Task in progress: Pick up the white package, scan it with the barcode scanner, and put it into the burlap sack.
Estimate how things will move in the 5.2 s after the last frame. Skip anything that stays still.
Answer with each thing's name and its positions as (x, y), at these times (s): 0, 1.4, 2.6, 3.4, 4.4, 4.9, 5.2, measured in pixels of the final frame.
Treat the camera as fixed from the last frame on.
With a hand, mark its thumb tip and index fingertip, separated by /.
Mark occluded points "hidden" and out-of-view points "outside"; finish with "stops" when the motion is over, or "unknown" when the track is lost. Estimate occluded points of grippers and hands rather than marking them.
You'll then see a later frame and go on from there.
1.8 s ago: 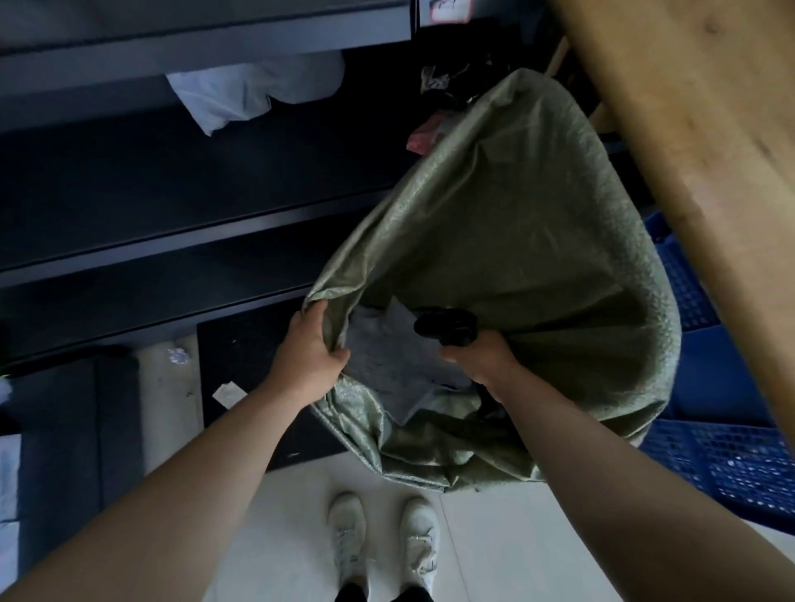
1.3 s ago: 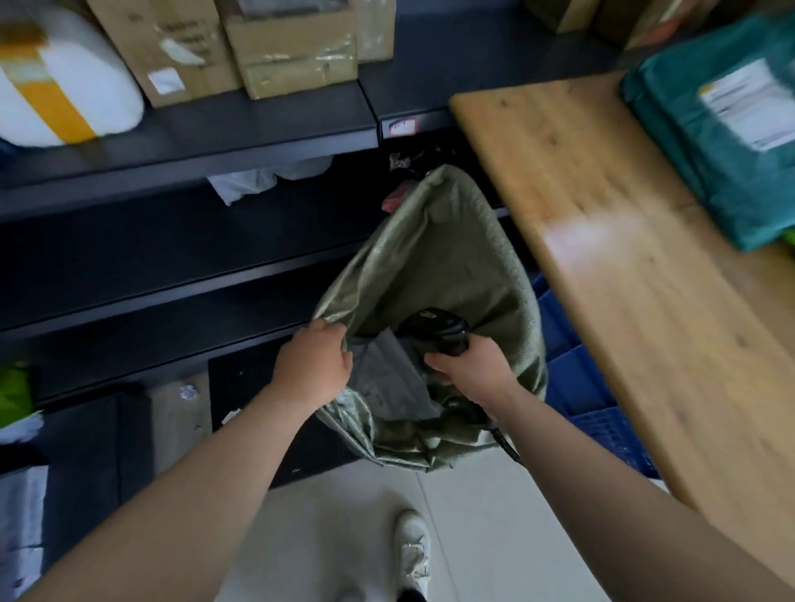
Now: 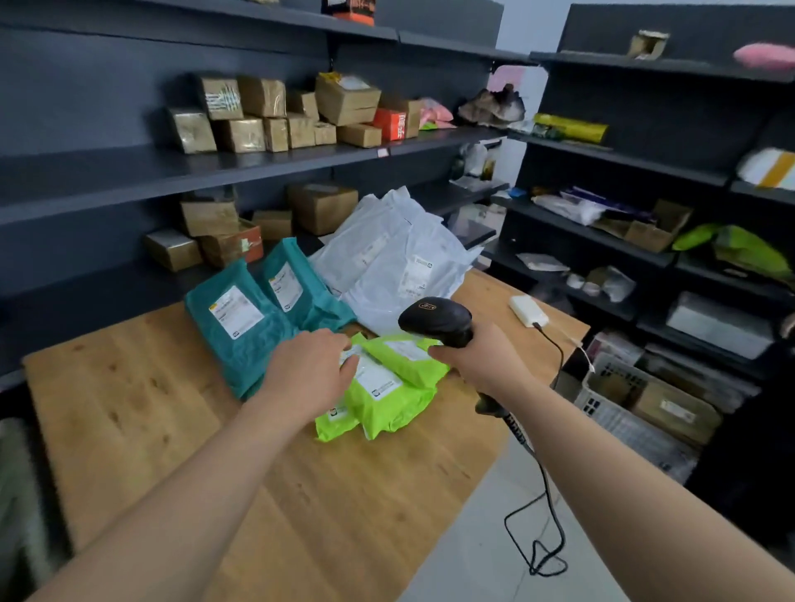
black barcode scanner: (452, 330) (447, 260) (457, 295) (457, 298) (415, 313) (228, 469) outside
white package: (407, 276) (417, 269) (415, 306) (415, 331) (397, 351) outside outside
left hand: (359, 350)/(351, 341) (380, 305)/(360, 298) (407, 325)/(404, 337) (386, 364)/(375, 345) (329, 371)/(311, 351) outside outside
right hand: (433, 351)/(441, 348) (441, 267)/(449, 275) (448, 306)/(447, 308) (454, 312)/(457, 309) (400, 315)/(396, 323) (189, 499)/(179, 516) outside

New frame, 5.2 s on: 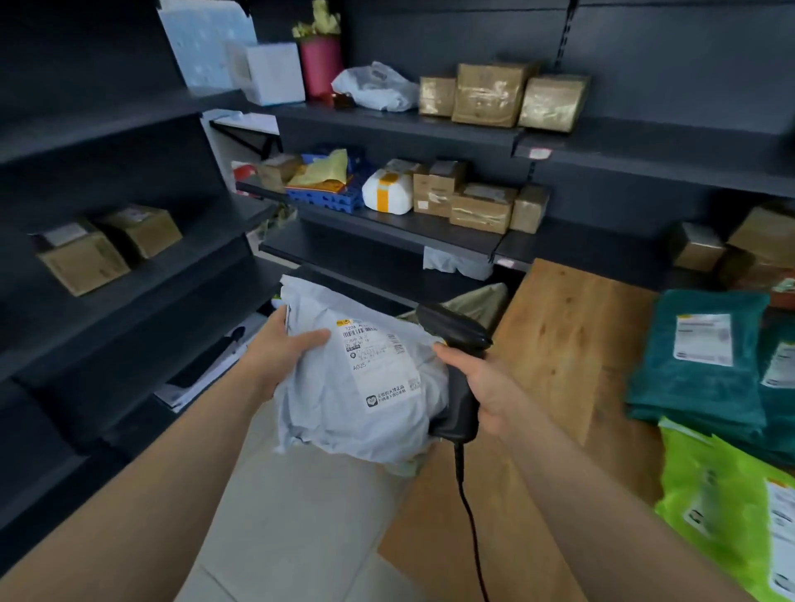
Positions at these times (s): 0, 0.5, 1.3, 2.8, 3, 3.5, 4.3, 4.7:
black barcode scanner: (460, 357) (417, 303) (435, 334) (445, 370) (453, 358) (437, 360) (428, 339) (447, 354)
green woven sack: (470, 310) (470, 310) (470, 310) (478, 354) (465, 342) (463, 349) (446, 345) (443, 345)
white package: (358, 375) (351, 313) (397, 326) (412, 349) (413, 343) (414, 352) (401, 336) hidden
left hand: (334, 330)/(323, 314) (337, 282)/(333, 270) (396, 311)/(405, 304) (406, 330)/(406, 334) (386, 325)/(379, 322) (390, 313)/(387, 321) (400, 317)/(401, 316) (428, 324)/(437, 324)
right hand: (431, 348)/(432, 350) (397, 295)/(402, 302) (419, 329)/(424, 336) (433, 360)/(437, 369) (443, 350)/(446, 360) (425, 354)/(431, 361) (413, 341)/(415, 348) (427, 358)/(433, 366)

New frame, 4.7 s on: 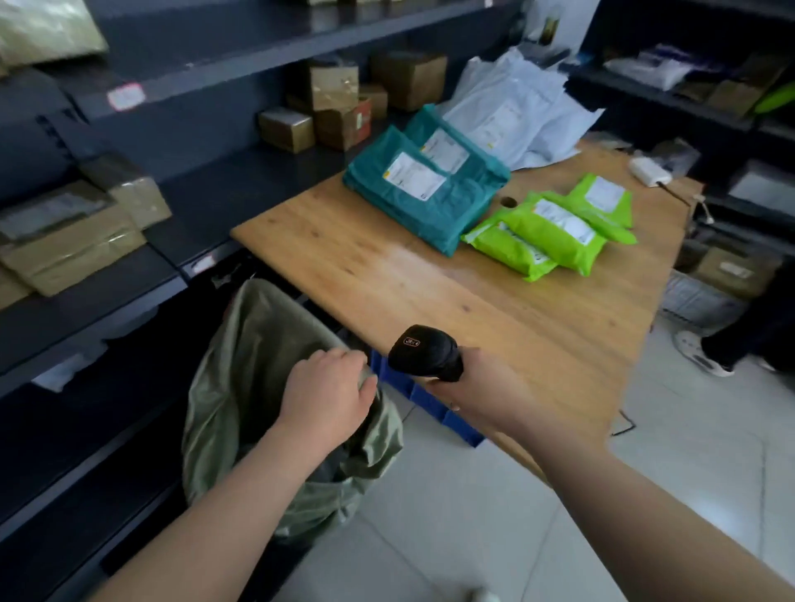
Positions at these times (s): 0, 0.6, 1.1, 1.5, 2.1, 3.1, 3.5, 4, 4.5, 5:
black barcode scanner: (435, 357) (711, 255) (703, 162) (664, 116) (597, 76) (601, 94) (630, 98) (644, 97) (665, 83) (669, 81)
white package: (494, 122) (494, 122) (494, 122) (494, 122) (494, 122) (538, 118) (558, 156) (584, 143) stops
left hand: (376, 369)/(364, 361) (629, 279)/(608, 273) (628, 181)/(608, 177) (608, 140)/(593, 147) (542, 129)/(525, 129) (543, 143)/(545, 147) (557, 168)/(541, 176) (585, 139)/(574, 135) (589, 137)/(573, 135) (593, 140)/(574, 140)
right hand: (431, 385)/(440, 381) (700, 276)/(706, 277) (692, 183)/(705, 179) (660, 130)/(664, 129) (587, 80)/(592, 82) (594, 100)/(592, 105) (622, 105)/(626, 108) (638, 105)/(639, 107) (658, 93)/(662, 94) (663, 91)/(667, 92)

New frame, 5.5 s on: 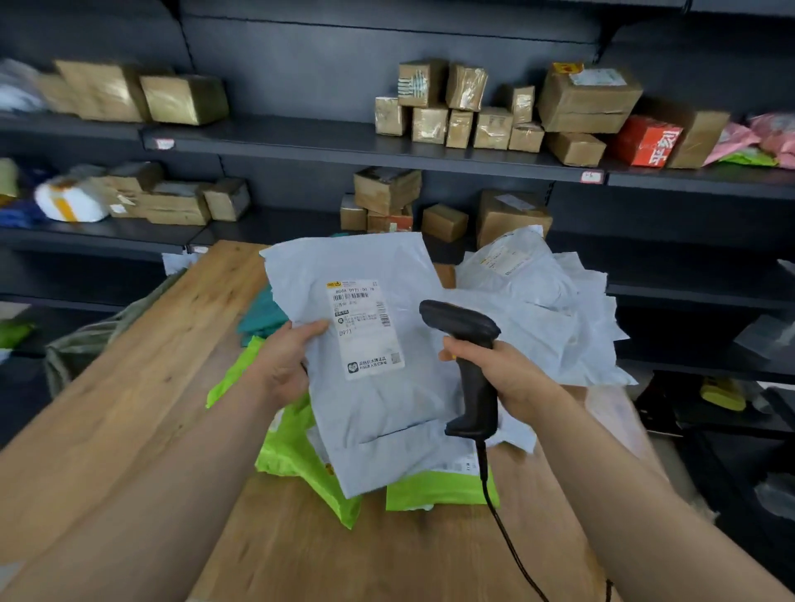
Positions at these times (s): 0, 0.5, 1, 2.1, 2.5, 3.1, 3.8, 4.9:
black barcode scanner: (472, 350) (162, 347) outside (21, 309) (84, 323) (131, 347) (151, 335) (125, 354)
green woven sack: (93, 341) (93, 341) (93, 341) (93, 341) (93, 341) (203, 346) (153, 338) (150, 346)
white package: (373, 357) (37, 393) outside outside (53, 337) (113, 362) (122, 339) (96, 368)
left hand: (330, 326)/(334, 316) outside outside outside/(7, 294) (48, 328)/(64, 327) (113, 343)/(118, 352) (57, 323)/(53, 329) (59, 343)/(52, 347)
right hand: (444, 341)/(442, 356) (121, 350)/(129, 349) outside (6, 306)/(15, 310) (72, 322)/(78, 327) (121, 344)/(128, 349) (141, 328)/(152, 340) (113, 355)/(118, 360)

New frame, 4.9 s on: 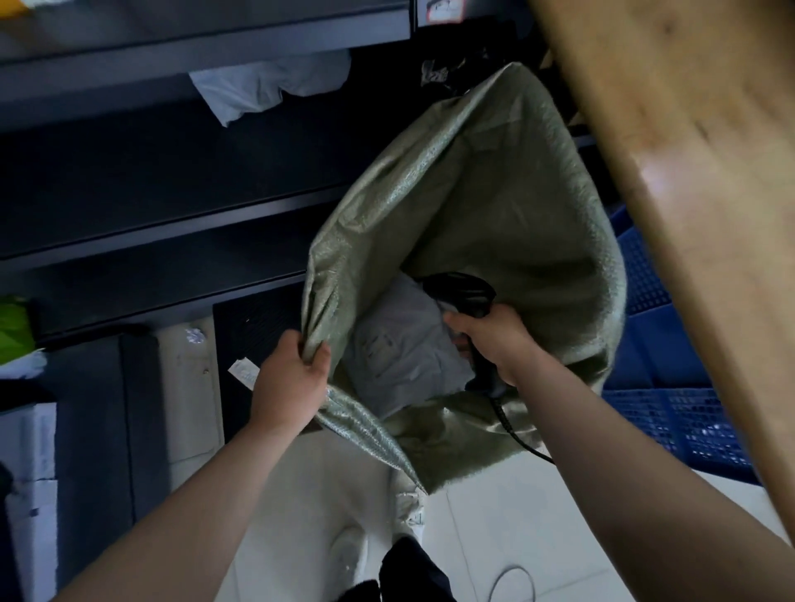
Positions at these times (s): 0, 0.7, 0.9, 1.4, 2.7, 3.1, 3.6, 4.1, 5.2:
black barcode scanner: (470, 308) hidden hidden hidden outside outside outside outside outside
green woven sack: (466, 273) (525, 267) stops
white package: (404, 348) (448, 404) (448, 404) hidden hidden hidden hidden hidden hidden
left hand: (326, 339)/(315, 351) outside unknown
right hand: (447, 317)/(452, 321) outside unknown

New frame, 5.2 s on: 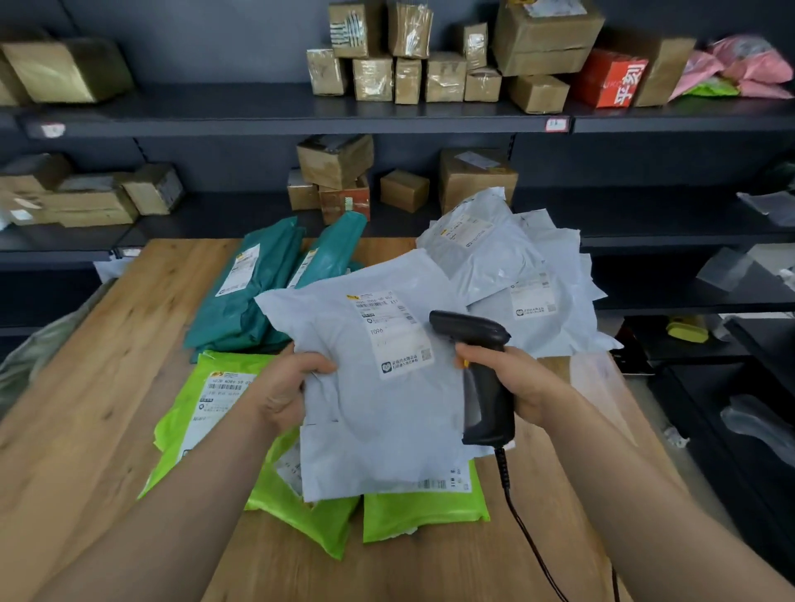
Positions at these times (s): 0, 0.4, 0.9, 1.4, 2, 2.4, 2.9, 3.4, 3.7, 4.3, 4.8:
black barcode scanner: (482, 360) (351, 383) outside outside outside outside (20, 352) (69, 370) (92, 400) outside outside
green woven sack: (37, 348) (37, 348) (37, 348) (37, 348) (37, 348) (37, 348) (63, 378) (57, 363) (73, 365) outside outside
white package: (379, 372) (241, 416) outside outside outside outside (57, 406) (91, 411) (108, 436) (119, 436) (119, 436)
left hand: (337, 371)/(346, 340) (174, 365)/(183, 342) outside outside outside outside (2, 392)/(22, 382) outside/(2, 352) outside/(12, 358) outside outside
right hand: (454, 349)/(456, 365) (315, 379)/(317, 372) outside outside outside outside (2, 357)/(13, 360) (51, 369)/(66, 374) (76, 401)/(90, 405) outside outside

